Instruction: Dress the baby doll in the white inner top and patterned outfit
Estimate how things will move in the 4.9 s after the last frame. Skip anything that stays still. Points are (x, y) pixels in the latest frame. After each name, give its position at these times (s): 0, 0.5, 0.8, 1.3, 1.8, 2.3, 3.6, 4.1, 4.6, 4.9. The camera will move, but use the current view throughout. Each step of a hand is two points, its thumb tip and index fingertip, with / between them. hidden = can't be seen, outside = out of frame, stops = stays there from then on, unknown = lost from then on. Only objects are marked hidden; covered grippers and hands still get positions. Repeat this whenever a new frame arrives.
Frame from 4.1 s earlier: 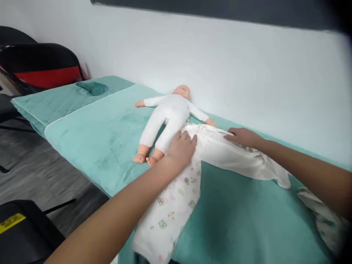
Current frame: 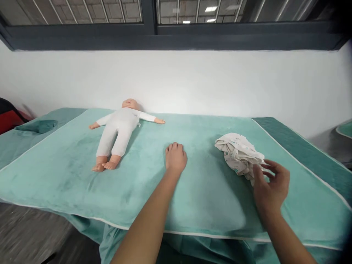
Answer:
white baby top with teal print: (237, 149) (247, 144) (241, 129) (194, 149) (191, 153) (202, 151) (186, 143) (197, 147) (184, 148) (174, 148)
white baby pants with teal print: (246, 166) (246, 166) (245, 164) (239, 164) (239, 163) (226, 164) (219, 160) (259, 178) (273, 180) (273, 180)
left hand: (183, 151)/(184, 149) (182, 150)/(183, 149) (196, 151)/(188, 141) (185, 149)/(175, 137) (182, 148)/(177, 143) (182, 145)/(183, 146) (178, 142)/(179, 143) (185, 144)/(182, 141) unknown
right hand: (255, 166)/(266, 159) (268, 125)/(276, 122) (253, 100)/(260, 99) (199, 141)/(196, 141) (198, 148)/(199, 149) (225, 124)/(222, 130) (225, 142)/(222, 141) (264, 161)/(256, 159) (267, 161)/(252, 154) (243, 132)/(234, 102)

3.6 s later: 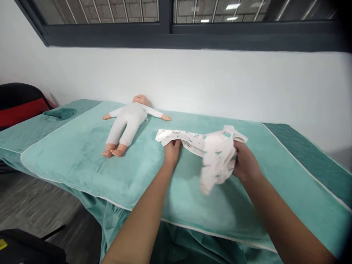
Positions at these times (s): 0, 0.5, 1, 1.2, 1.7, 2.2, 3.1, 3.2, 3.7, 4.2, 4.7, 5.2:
white baby top with teal print: (190, 142) (200, 147) (187, 150) (172, 153) (183, 176) (190, 141) (185, 153) (182, 153) (181, 154) (180, 147) stops
white baby pants with teal print: (218, 158) (259, 182) (275, 185) stops
left hand: (180, 138)/(182, 139) (188, 141)/(185, 138) unknown
right hand: (226, 141)/(224, 141) (267, 166)/(259, 164) (271, 166)/(255, 158) (237, 128)/(232, 100) (194, 116)/(184, 115) (237, 118)/(222, 115) (212, 129)/(208, 127) (204, 132)/(200, 127) (186, 140)/(187, 134) (183, 136)/(187, 128) (185, 133)/(188, 127) (184, 136)/(184, 131)

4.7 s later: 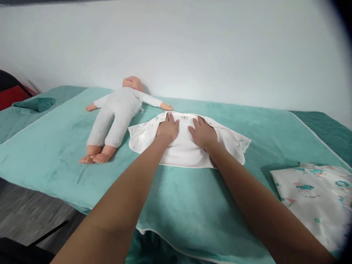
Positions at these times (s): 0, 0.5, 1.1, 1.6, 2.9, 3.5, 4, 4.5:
left hand: (178, 120)/(170, 113) (181, 130)/(173, 121) (179, 140)/(171, 129) (177, 144)/(171, 132) (177, 138)/(172, 128) (176, 137)/(173, 127) (171, 139)/(170, 130) (168, 141)/(170, 136)
right hand: (191, 126)/(194, 118) (190, 130)/(190, 123) (183, 144)/(186, 133) (183, 179)/(183, 162) (259, 133)/(260, 130) (248, 137)/(243, 134) (246, 160)/(240, 153) (182, 153)/(181, 145)

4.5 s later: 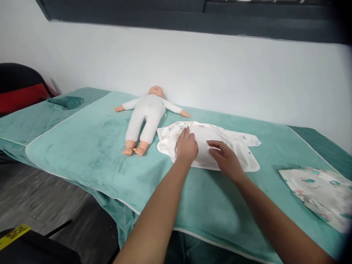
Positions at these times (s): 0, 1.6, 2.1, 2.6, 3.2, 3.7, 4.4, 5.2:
baby doll: (149, 108) (202, 124) (214, 137) (213, 134) (220, 132) (219, 133) (218, 134) (214, 130)
white baby top with teal print: (203, 147) (203, 147) (203, 147) (185, 152) (185, 151) (187, 151) (186, 146) (189, 133)
left hand: (193, 141)/(193, 137) (201, 129)/(193, 119) (200, 136)/(197, 134) (182, 133)/(184, 130) (171, 122)/(169, 123) (187, 128)/(185, 123) (187, 120)/(189, 120) (210, 103)/(212, 107)
right hand: (211, 149)/(208, 144) (205, 101)/(208, 101) (191, 115)/(192, 108) (182, 118)/(183, 117) (183, 129)/(185, 127) (188, 123)/(187, 121) (230, 127)/(232, 130) (222, 129)/(224, 124)

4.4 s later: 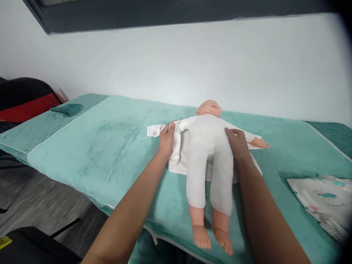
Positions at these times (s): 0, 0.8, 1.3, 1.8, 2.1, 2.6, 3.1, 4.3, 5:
baby doll: (210, 137) (204, 134) (206, 135) (204, 136) (203, 138) (203, 138) (203, 138) (199, 140) (198, 137)
white baby top with teal print: (179, 150) (183, 136) (197, 137) (191, 135) (193, 141) (192, 142) (191, 135) (189, 142) (186, 142)
left hand: (174, 123)/(178, 122) (197, 104)/(200, 108) (183, 135)/(185, 132) (191, 155)/(192, 156) (204, 166)/(203, 167) (204, 167)/(204, 168) (206, 164)/(208, 167) (149, 134)/(153, 122) (143, 137)/(144, 127)
right hand: (225, 129)/(228, 132) (213, 132)/(218, 125) (214, 131)/(216, 125) (215, 130)/(216, 126) (217, 129)/(217, 126) (184, 124)/(182, 117) (197, 111)/(195, 111) (244, 135)/(243, 134) (255, 135)/(257, 125)

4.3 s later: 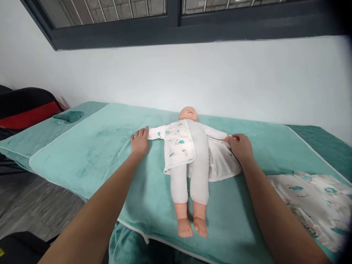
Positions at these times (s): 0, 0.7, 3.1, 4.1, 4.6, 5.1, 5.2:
white baby top with teal print: (179, 144) (175, 144) (195, 136) (175, 145) (180, 145) stops
left hand: (144, 139)/(148, 127) (139, 141)/(140, 132) (186, 117)/(191, 119) (148, 150)/(150, 139) (146, 150)/(148, 142) stops
right hand: (229, 137)/(230, 137) (238, 137)/(240, 129) (207, 159)/(199, 143) (197, 169)/(196, 168) (203, 170)/(203, 168) unknown

